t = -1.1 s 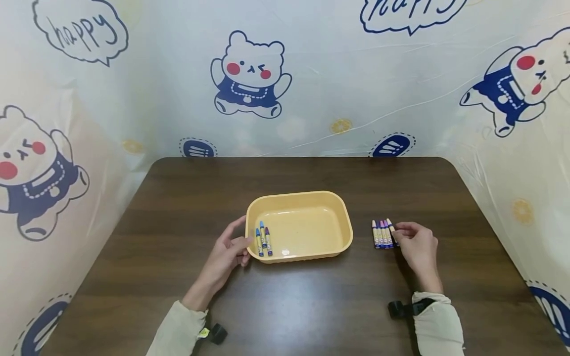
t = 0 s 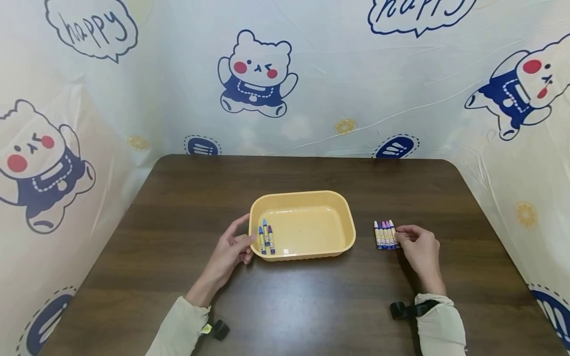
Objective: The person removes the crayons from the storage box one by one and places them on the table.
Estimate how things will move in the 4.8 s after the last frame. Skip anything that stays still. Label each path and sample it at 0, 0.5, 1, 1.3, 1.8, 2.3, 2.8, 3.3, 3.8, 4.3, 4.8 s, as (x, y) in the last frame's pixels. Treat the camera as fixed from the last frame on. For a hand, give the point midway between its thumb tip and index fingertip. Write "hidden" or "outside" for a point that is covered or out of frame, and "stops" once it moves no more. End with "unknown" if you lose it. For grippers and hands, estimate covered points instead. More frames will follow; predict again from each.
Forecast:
right hand: (390, 232) (393, 229) (390, 220) (374, 215) (311, 215) (267, 226) (264, 238) (271, 240) (273, 241) (273, 237) (272, 235)

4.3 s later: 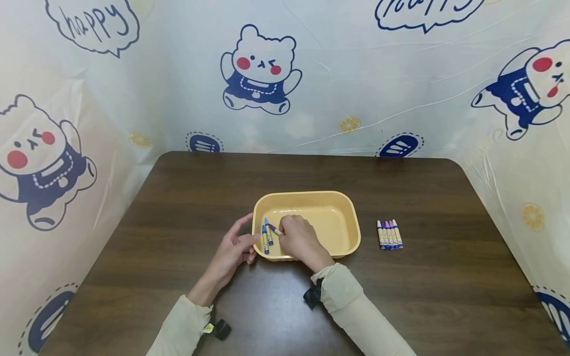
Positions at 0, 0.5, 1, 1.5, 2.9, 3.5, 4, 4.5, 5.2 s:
dark purple crayon: (278, 232) (278, 229) (280, 225) (289, 222) (386, 219) (405, 231) (401, 234) stops
right hand: (275, 237) (275, 234) (275, 229) (285, 223) (377, 220) (398, 233) stops

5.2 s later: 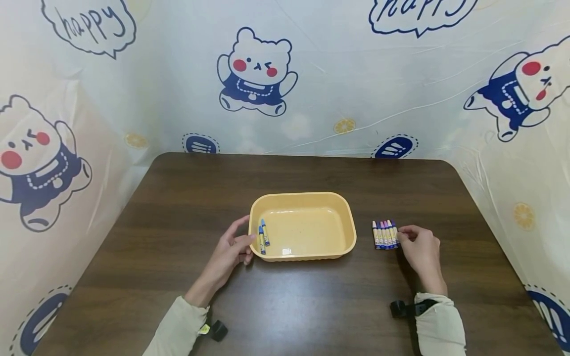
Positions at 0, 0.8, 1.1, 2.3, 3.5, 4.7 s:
light blue crayon: (265, 232) (265, 232) (265, 232) (264, 236) (274, 227) (387, 214)
right hand: (392, 232) (384, 225) (364, 220) (252, 238) (275, 233) (378, 220)

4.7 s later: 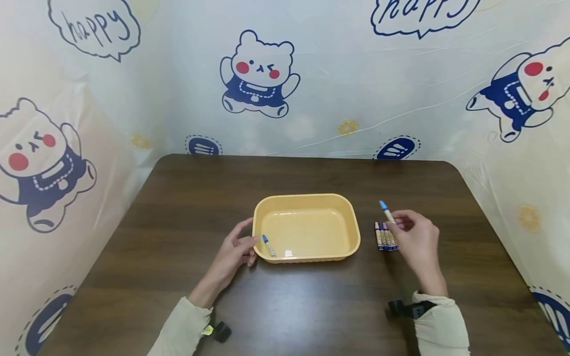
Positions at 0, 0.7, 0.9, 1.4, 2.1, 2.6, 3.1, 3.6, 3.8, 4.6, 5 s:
light blue crayon: (389, 215) (405, 234) stops
right hand: (381, 220) (400, 237) (399, 234) (399, 232) (402, 234) (394, 223) (338, 213) (285, 218) (266, 225) (262, 250) (263, 245)

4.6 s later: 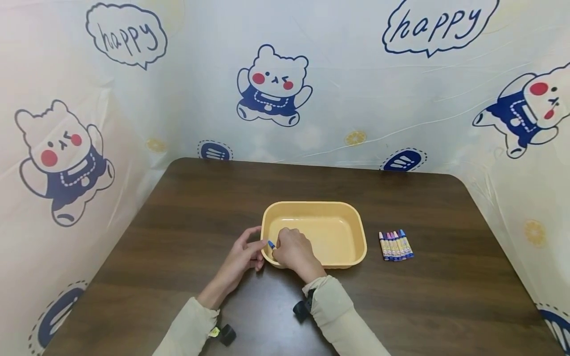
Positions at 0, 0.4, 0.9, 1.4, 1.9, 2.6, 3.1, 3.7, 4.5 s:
blue crayon: (275, 249) (278, 243) (281, 231) (298, 218) (311, 213) (382, 222) (417, 235) (409, 242) (409, 241)
right hand: (271, 254) (272, 248) (275, 233) (290, 220) (304, 215) (374, 222) (410, 235) stops

